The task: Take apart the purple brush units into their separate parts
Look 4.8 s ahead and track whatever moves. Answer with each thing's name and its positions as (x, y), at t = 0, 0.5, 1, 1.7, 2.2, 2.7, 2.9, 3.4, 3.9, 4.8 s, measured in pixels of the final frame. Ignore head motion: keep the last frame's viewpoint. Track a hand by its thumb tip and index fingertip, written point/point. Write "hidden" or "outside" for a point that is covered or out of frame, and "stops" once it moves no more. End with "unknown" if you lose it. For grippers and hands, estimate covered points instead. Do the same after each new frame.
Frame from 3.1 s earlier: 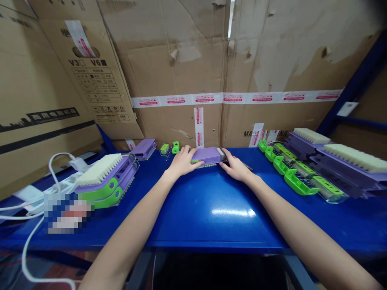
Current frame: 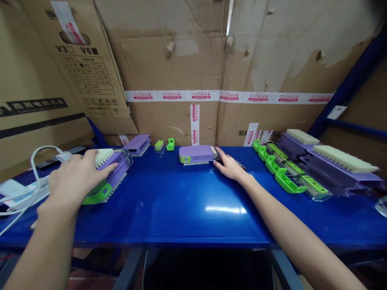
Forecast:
purple brush body with white bristles: (198, 155) (198, 155) (198, 155) (198, 155) (201, 154) (201, 163) (201, 163) (200, 164) (199, 169) (198, 164)
green U-shaped end cap: (185, 160) (185, 160) (185, 160) (185, 160) hidden hidden hidden hidden (187, 181) (186, 175)
clear plastic cap: (216, 152) (216, 152) (216, 152) (216, 152) (214, 152) (216, 156) (216, 158) (217, 162) stops
small green brush insert: (213, 150) (213, 150) (213, 150) (213, 150) (213, 151) hidden hidden hidden hidden (212, 160)
stacked pair of purple and green brushes: (102, 176) (100, 176) (99, 177) (90, 179) stops
left hand: (119, 158)/(96, 156) (114, 161)/(93, 156) (113, 162)/(92, 157) (139, 152)/(123, 138) (194, 164)/(196, 148) (198, 152)/(195, 156) (194, 149)/(193, 156) (195, 152)/(194, 155) (202, 166)/(199, 155) (198, 171)/(195, 151)
right hand: (214, 162)/(215, 147) (215, 162)/(215, 147) (215, 162)/(215, 147) (215, 162)/(216, 147) (214, 158)/(214, 147) (216, 152)/(215, 151) (216, 152)/(214, 152) (214, 155)/(215, 150) (215, 157)/(214, 151) (216, 159)/(213, 150)

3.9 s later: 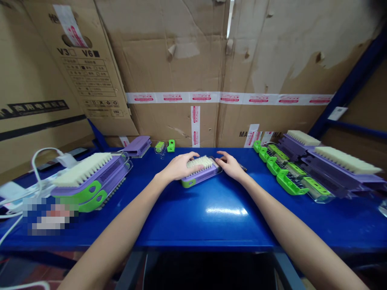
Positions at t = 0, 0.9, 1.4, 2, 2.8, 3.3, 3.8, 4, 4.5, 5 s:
purple brush body with white bristles: (200, 171) (199, 166) (197, 165) (196, 165) (194, 166) (190, 162) (190, 161) (190, 161) (192, 160) (195, 157)
small green brush insert: hidden (213, 162) (213, 162) (214, 163) (212, 167) (205, 161) (206, 161) (205, 161) (205, 160) (207, 157)
thin dark screwdriver: (242, 168) (242, 168) (242, 168) (242, 168) (242, 168) (242, 168) (229, 158) (232, 161) (234, 158) (228, 150)
left hand: (203, 167)/(200, 156) (199, 173)/(195, 152) (197, 171)/(193, 152) (196, 172)/(193, 152) (197, 171)/(192, 157) (193, 169)/(185, 155) (192, 169)/(184, 155) (192, 169)/(184, 155) (200, 169)/(194, 148) (205, 165)/(195, 149)
right hand: (216, 159)/(215, 152) (217, 160)/(214, 151) (211, 163)/(212, 152) (208, 172)/(211, 152) (210, 173)/(208, 154) (215, 158)/(218, 149) (230, 156)/(231, 150) (237, 161)/(239, 157) (237, 159)/(234, 151) (228, 152)/(224, 145)

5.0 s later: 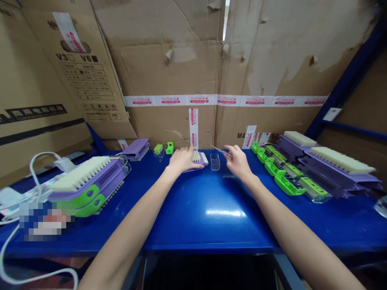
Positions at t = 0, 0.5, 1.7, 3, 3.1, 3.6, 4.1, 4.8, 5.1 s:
purple brush body with white bristles: (193, 160) (194, 159) (184, 162) (180, 161) (179, 161) (178, 163) (179, 163) (182, 162) (178, 163)
small green brush insert: (205, 159) (205, 159) (202, 155) (200, 156) (201, 156) (202, 160) (204, 149) (218, 164) (216, 162)
thin dark screwdriver: (225, 152) (222, 154) (225, 154) (215, 161) (215, 161) (226, 158) stops
left hand: (203, 167)/(194, 151) (205, 164)/(195, 147) (204, 158)/(203, 153) (205, 158)/(203, 154) (205, 157)/(203, 153) (207, 157)/(201, 156) (207, 147)/(205, 144) (220, 155)/(217, 154) (208, 157)/(199, 152)
right hand: (226, 153)/(222, 147) (225, 153)/(220, 149) (230, 151)/(225, 147) (217, 160)/(213, 159) (217, 160)/(212, 159) (227, 156)/(226, 154) (229, 159)/(229, 158) stops

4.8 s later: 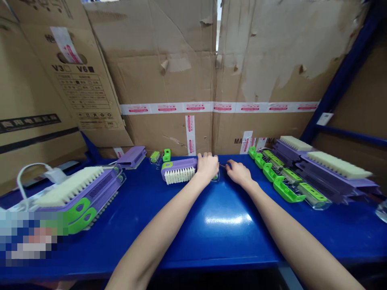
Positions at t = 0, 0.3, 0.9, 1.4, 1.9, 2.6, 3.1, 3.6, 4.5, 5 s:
purple brush body with white bristles: (180, 170) (175, 170) (193, 166) (201, 168) (199, 167) (199, 166) stops
green U-shaped end cap: (167, 166) (166, 166) (173, 165) (180, 164) (184, 172) (179, 166) (173, 173) (169, 177) stops
small green brush insert: (215, 172) (213, 170) (213, 170) hidden hidden hidden hidden hidden (216, 160) (216, 157)
left hand: (218, 162)/(214, 161) (205, 164)/(197, 159) (195, 177)/(193, 159) (206, 180)/(202, 159) (195, 177)/(193, 159) (185, 179)/(184, 160) (184, 172)/(184, 168) (169, 146)/(167, 149) (187, 147)/(183, 152) (196, 160)/(194, 153)
right hand: (227, 165)/(227, 164) (227, 165)/(229, 162) (211, 171)/(209, 161) (216, 162)/(212, 156) (208, 174)/(210, 156) (209, 175)/(209, 154) (212, 174)/(211, 153) (211, 173)/(213, 153) (211, 162)/(213, 148) (212, 158)/(216, 148)

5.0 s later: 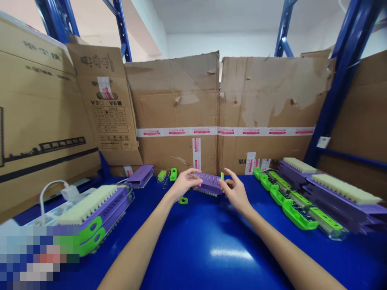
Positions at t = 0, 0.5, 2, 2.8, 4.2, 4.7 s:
clear plastic cap: hidden hidden (226, 193) (227, 192) (215, 183) (210, 187)
small green brush insert: (223, 178) (220, 183) (227, 188) (228, 188) (215, 179) (210, 185)
clear plastic comb: (195, 178) (194, 184) (181, 173) (200, 216) (197, 214) (197, 214)
left hand: (204, 180)/(201, 174) (201, 174)/(196, 179) (178, 160)/(176, 172) (212, 197)/(201, 199) (214, 189)/(212, 173) (211, 189)/(214, 181)
right hand: (219, 179)/(222, 169) (215, 187)/(218, 169) (227, 184)/(229, 175) (224, 187)/(227, 189) (222, 184)/(218, 177) (219, 187)/(213, 182)

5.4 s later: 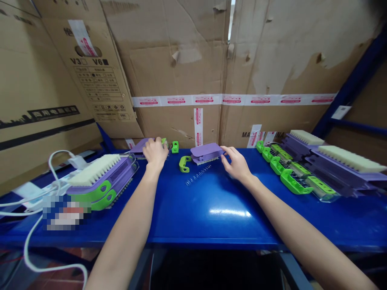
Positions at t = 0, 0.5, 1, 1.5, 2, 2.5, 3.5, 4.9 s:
small green brush insert: (162, 143) (161, 147) (160, 151) (159, 155) stops
clear plastic comb: (198, 175) (198, 175) (198, 175) (198, 175) (189, 159) (169, 142) hidden hidden
left hand: (165, 144)/(161, 142) (159, 157)/(156, 153) (164, 155)/(159, 153) (195, 158)/(188, 158) (184, 169)/(186, 170) (167, 151)/(166, 149) (173, 152)/(169, 150) (173, 156)/(174, 155)

